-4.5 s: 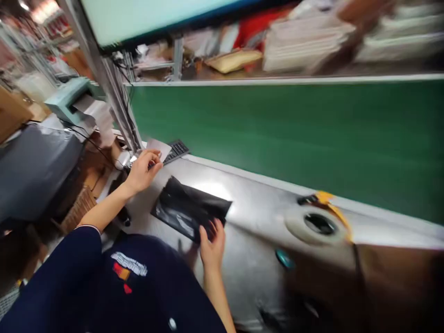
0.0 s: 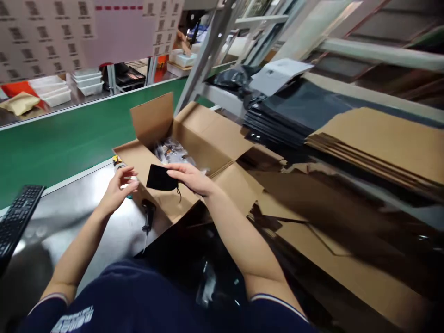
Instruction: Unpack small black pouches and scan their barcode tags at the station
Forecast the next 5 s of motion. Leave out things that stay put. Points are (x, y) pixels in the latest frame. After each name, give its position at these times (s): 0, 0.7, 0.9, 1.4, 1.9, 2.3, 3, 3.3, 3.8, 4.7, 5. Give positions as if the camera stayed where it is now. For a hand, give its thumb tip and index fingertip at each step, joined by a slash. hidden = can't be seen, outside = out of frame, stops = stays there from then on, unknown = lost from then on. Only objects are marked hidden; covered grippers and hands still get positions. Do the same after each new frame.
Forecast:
small black drawstring pouch: (160, 188) outside outside outside (18, 309) (27, 302) (29, 300) (40, 292) (51, 276) (39, 277) (31, 278)
left hand: (138, 182)/(134, 172) outside outside outside (8, 321)/(21, 323) (15, 315)/(25, 322) (12, 312)/(28, 308) (30, 306)/(40, 307) (53, 280)/(56, 277) (34, 282)/(44, 271) (33, 285)/(41, 266)

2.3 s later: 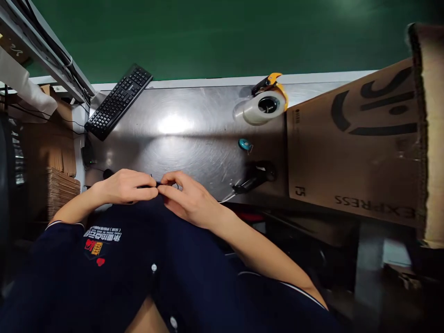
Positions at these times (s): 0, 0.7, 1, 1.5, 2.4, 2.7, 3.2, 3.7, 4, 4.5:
small black drawstring pouch: (157, 186) (159, 186) (160, 182) (153, 170) (150, 167) (149, 165) (156, 158) (159, 155) stops
small clear packet with barcode tag: hidden hidden hidden hidden (195, 186) (183, 185) (170, 185) (168, 188) (170, 185) (196, 190)
left hand: (151, 191)/(153, 198) (146, 185)/(152, 189) (153, 188)/(157, 193) (156, 175)/(154, 173) (149, 169)/(151, 163) (151, 172)/(154, 160) (151, 156)/(146, 160) (147, 152)/(147, 153) (148, 151)/(144, 150) (143, 145)/(150, 149)
right hand: (167, 193)/(158, 190) (174, 194)/(166, 195) (164, 188)/(158, 189) (160, 172)/(161, 173) (197, 171)/(189, 175) (157, 174)/(153, 172) (157, 166)/(154, 163) (161, 166)/(161, 175) (161, 163)/(157, 168) (181, 164)/(172, 157)

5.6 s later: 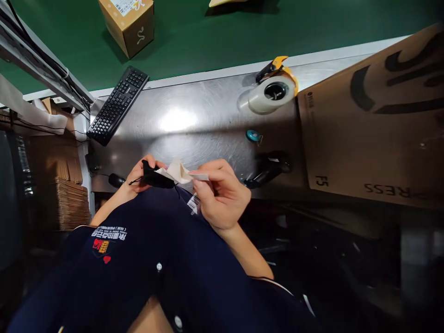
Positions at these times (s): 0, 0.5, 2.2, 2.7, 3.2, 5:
small black drawstring pouch: (155, 177) (156, 166) (168, 155) (169, 159) (162, 155) (171, 146)
small clear packet with barcode tag: (194, 203) (213, 193) (189, 186) (201, 179) (201, 177) (180, 164)
crumpled white tissue: (178, 172) (203, 180) (177, 181) (178, 175) (193, 159) (173, 160)
left hand: (149, 169)/(150, 167) (156, 160)/(149, 159) (178, 163)/(173, 150) (173, 149)/(167, 155) (159, 148)/(158, 152) (171, 153)/(170, 157)
right hand: (193, 177)/(189, 172) (213, 161)/(211, 160) (171, 161)/(175, 168) (184, 154)/(179, 169) (192, 153)/(197, 148) (171, 155)/(177, 156)

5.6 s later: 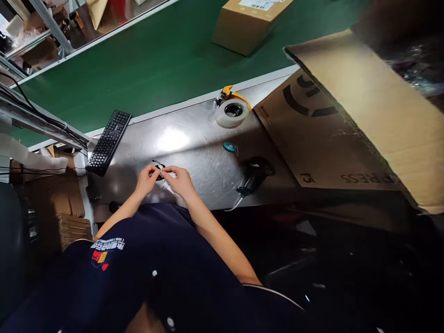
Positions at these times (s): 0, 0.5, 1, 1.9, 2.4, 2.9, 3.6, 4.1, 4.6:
small black drawstring pouch: (158, 171) (162, 171) (136, 172) (138, 173) (138, 173) (131, 179) (144, 171) (132, 170) hidden
small clear packet with barcode tag: (164, 176) (169, 169) (173, 162) (158, 164) (170, 160) (163, 167) (154, 175) (158, 172) (159, 173)
left hand: (161, 169)/(159, 173) (163, 168)/(160, 172) (161, 169)/(157, 163) (155, 159)/(154, 161) (152, 173)/(150, 171) (139, 177)/(138, 175) (147, 176)/(144, 180) (141, 170)/(141, 172) (157, 175)/(153, 172)

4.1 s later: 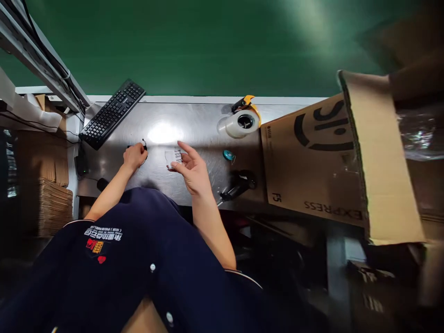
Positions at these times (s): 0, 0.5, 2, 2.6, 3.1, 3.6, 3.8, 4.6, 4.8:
small black drawstring pouch: (135, 149) hidden (149, 155) stops
small clear packet with barcode tag: (173, 158) (176, 160) (166, 172) (166, 179) (165, 170) (165, 166) (166, 164) (161, 163) (163, 162)
left hand: (145, 152)/(144, 154) (175, 161)/(168, 158) (169, 172)/(160, 168) (164, 178)/(156, 176) (170, 170)/(164, 171) (163, 170)/(159, 173) (168, 166)/(161, 170) (165, 169)/(159, 173) (165, 168)/(158, 165)
right hand: (170, 163)/(174, 144) (167, 166)/(175, 159) (166, 181)/(170, 167) (169, 166)/(165, 164) (166, 168)/(160, 170) (164, 172)/(160, 171) (167, 172)/(162, 167) stops

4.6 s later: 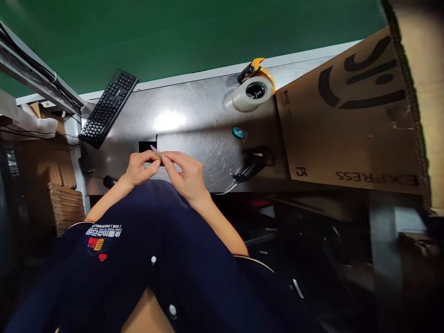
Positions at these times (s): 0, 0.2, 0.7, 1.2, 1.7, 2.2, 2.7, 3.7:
small clear packet with barcode tag: (157, 154) (159, 153) (161, 155) (159, 159) (160, 165) (158, 159) (163, 162) (139, 155)
left hand: (162, 161)/(158, 165) (162, 159)/(156, 157) (164, 167)/(160, 169) (163, 164)/(158, 166) (164, 168)/(156, 171) (155, 161)/(154, 160) (161, 166)/(159, 166) (132, 155)/(137, 154)
right hand: (164, 158)/(157, 158) (163, 161)/(158, 159) (164, 159)/(163, 161) (163, 162)/(161, 167) (162, 163)/(163, 169) (163, 169)/(156, 165) (166, 167)/(162, 169) (148, 158)/(151, 150)

